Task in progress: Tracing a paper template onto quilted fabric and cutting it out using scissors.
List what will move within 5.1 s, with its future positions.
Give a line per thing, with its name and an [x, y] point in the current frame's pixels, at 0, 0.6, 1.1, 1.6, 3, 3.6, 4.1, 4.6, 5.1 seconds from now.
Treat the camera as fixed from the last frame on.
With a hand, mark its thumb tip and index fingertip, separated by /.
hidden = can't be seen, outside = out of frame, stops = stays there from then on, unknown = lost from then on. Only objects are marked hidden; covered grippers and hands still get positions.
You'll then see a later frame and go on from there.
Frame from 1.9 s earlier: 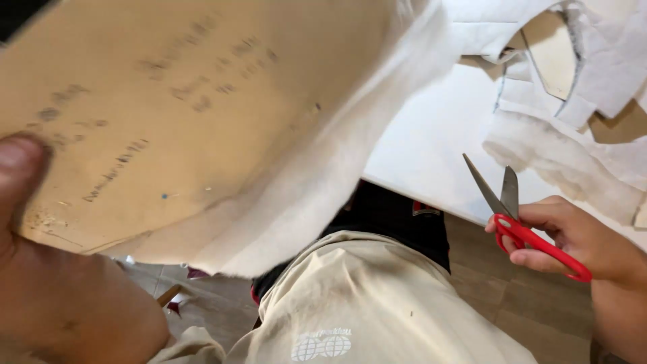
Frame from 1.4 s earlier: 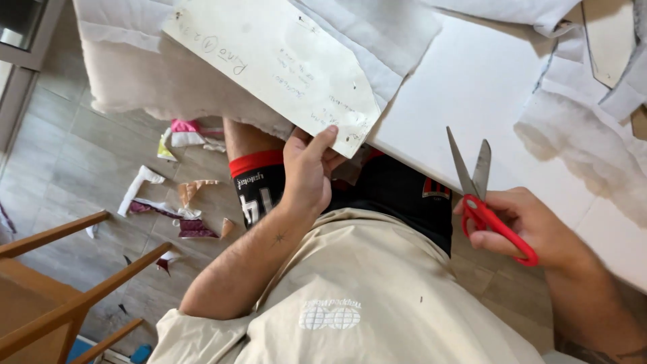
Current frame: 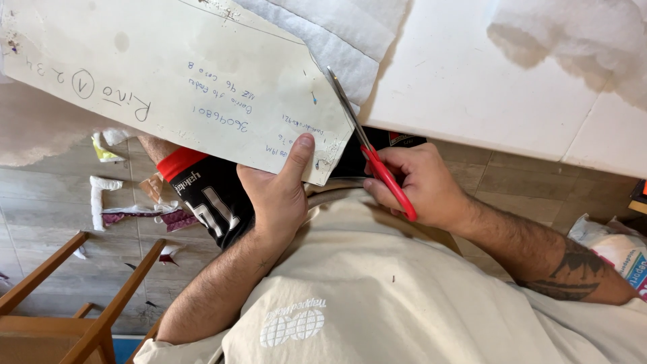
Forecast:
red-handled scissors: [368, 150] [372, 145] [379, 144] [393, 145] [395, 150] [401, 140] [402, 129] [408, 125] [412, 119]
angular paper template: [182, 81] [202, 88] [219, 86] [263, 90] [267, 89] [276, 90] [281, 89] [290, 93] [296, 82]
white quilted fabric offcut: [354, 35] [381, 44] [402, 50] [431, 60] [440, 78] [457, 79] [453, 69] [456, 63] [465, 47]
left hand: [308, 128]/[282, 122] [326, 141]/[307, 138] [334, 156]/[311, 138] [297, 106]/[246, 87] [297, 132]/[228, 80] [310, 139]/[254, 86] [314, 143]/[259, 90] [316, 151]/[274, 103] [311, 165]/[271, 105]
right hand: [368, 178]/[366, 169] [366, 174]/[367, 165] [365, 166]/[368, 160] [386, 182]/[389, 178] [385, 179]/[393, 170] [388, 173]/[405, 175] [387, 162]/[414, 167] [389, 160]/[412, 157] [392, 150]/[410, 153]

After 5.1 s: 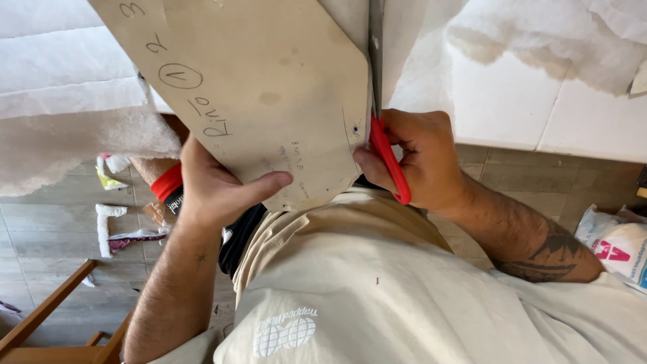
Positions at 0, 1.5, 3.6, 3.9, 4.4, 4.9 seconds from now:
red-handled scissors: [376, 121] [391, 104] outside outside outside outside
angular paper template: [263, 96] [278, 74] [87, 104] [113, 112] [185, 118] [213, 171]
white quilted fabric offcut: [414, 51] [433, 19] outside [334, 67] [334, 83] outside
left hand: [284, 172]/[243, 120] [272, 82]/[245, 35] outside [91, 109]/[55, 39] [175, 116]/[161, 75] [213, 173]/[214, 136]
right hand: [361, 152]/[377, 153] [386, 137]/[385, 127] outside outside outside outside

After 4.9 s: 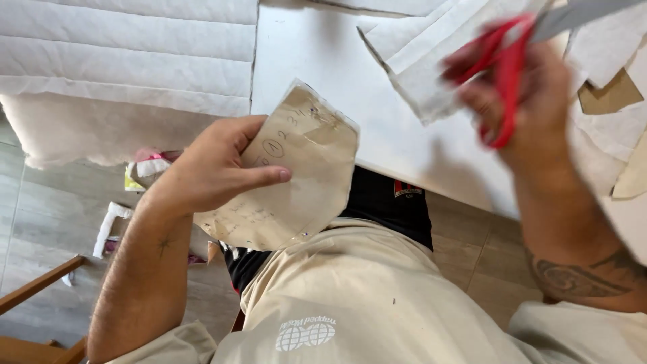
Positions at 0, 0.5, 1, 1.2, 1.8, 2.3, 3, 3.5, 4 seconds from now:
red-handled scissors: [514, 35] [398, 143] [403, 190] [402, 189] [405, 190] [402, 184] [453, 30] stops
angular paper template: [288, 172] [315, 185] [321, 193] [319, 194] [323, 195] [326, 198] [315, 144] [301, 181] [374, 63]
quilted fabric piece with leopard-print side: hidden hidden hidden hidden hidden hidden hidden [349, 151] [375, 18]
white quilted fabric offcut: [425, 61] [438, 75] stops
left hand: [290, 172]/[295, 148] [342, 163]/[338, 160] [343, 168]/[334, 167] [340, 169]/[325, 168] [340, 171]/[332, 169] [342, 176]/[335, 175] [320, 113]/[316, 94] [306, 179]/[295, 162] [317, 113]/[322, 126]
right hand: [463, 78]/[478, 47] [378, 177]/[377, 154] [398, 220]/[393, 195] [398, 217]/[394, 195] [402, 218]/[401, 199] [397, 207]/[395, 188] [454, 83]/[467, 61] [432, 186]/[449, 132] [485, 38]/outside

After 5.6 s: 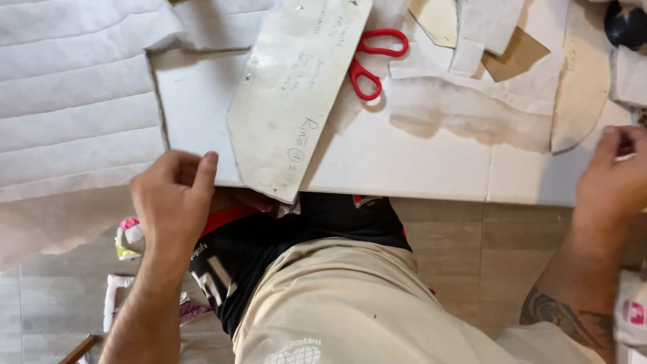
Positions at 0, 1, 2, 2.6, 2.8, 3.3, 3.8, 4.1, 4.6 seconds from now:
angular paper template: [298, 91] [267, 118] [264, 125] [286, 152] [271, 123] [264, 225] [314, 219] [296, 212] [287, 205]
quilted fabric piece with leopard-print side: hidden hidden hidden hidden hidden [242, 191] [302, 176] [280, 156] [267, 144]
left hand: [218, 152]/[215, 164] [247, 180]/[232, 155] [250, 166]/[242, 161] [249, 210]/[245, 190] [247, 193]/[222, 170] [247, 226]/[245, 212] [289, 225]/[268, 235] [271, 201]/[270, 196] [289, 195]/[302, 160]
right hand: [585, 130]/[583, 136] [321, 159]/[317, 123] [636, 147]/[634, 143] [336, 137]/[342, 128] [316, 116]/[323, 106] [292, 192]/[277, 176] [474, 152]/[471, 154] [628, 144]/[637, 140] [342, 168]/[350, 123]

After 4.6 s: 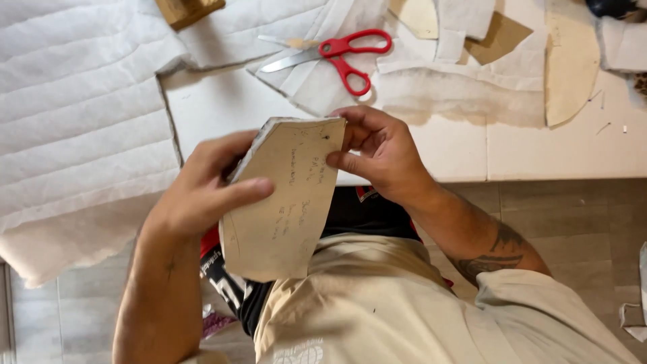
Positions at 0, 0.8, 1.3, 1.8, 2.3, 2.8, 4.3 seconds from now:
angular paper template: [283, 197] [244, 182] [265, 160] [277, 89] [303, 75] [303, 75] outside
quilted fabric piece with leopard-print side: [258, 142] [232, 124] [214, 113] [114, 162] [423, 91] outside outside
left hand: [279, 183]/[291, 153] [239, 156]/[235, 124] [249, 151]/[227, 135] [14, 180]/[34, 183] [370, 256]/[379, 237] [337, 230]/[323, 227] [356, 232]/[354, 230]
right hand: [330, 158]/[334, 116] [612, 103]/[615, 98] [310, 170]/[309, 151] [286, 60]/[299, 23] [449, 110]/[444, 89] outside outside

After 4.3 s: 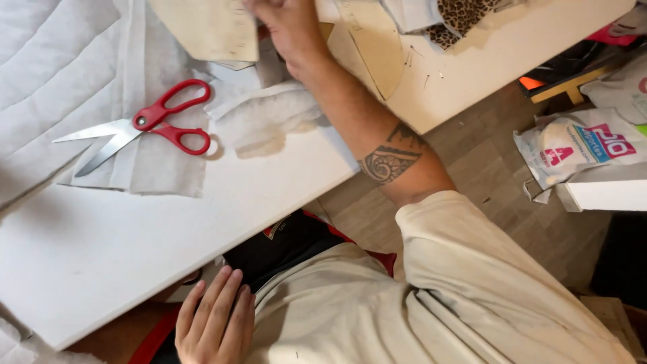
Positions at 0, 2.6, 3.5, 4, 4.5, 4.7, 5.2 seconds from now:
red-handled scissors: [144, 120] [144, 120] [144, 120] [144, 120] [139, 146] [137, 162] [144, 157]
white quilted fabric offcut: [152, 136] hidden outside hidden hidden hidden hidden
curved paper template: [376, 45] [284, 92] [156, 305] outside outside outside outside
right hand: outside [348, 120]/[344, 99] outside/[160, 319] [162, 223]/[130, 189] [147, 167]/[109, 147] [116, 176]/[99, 171] [144, 174]/[110, 160]

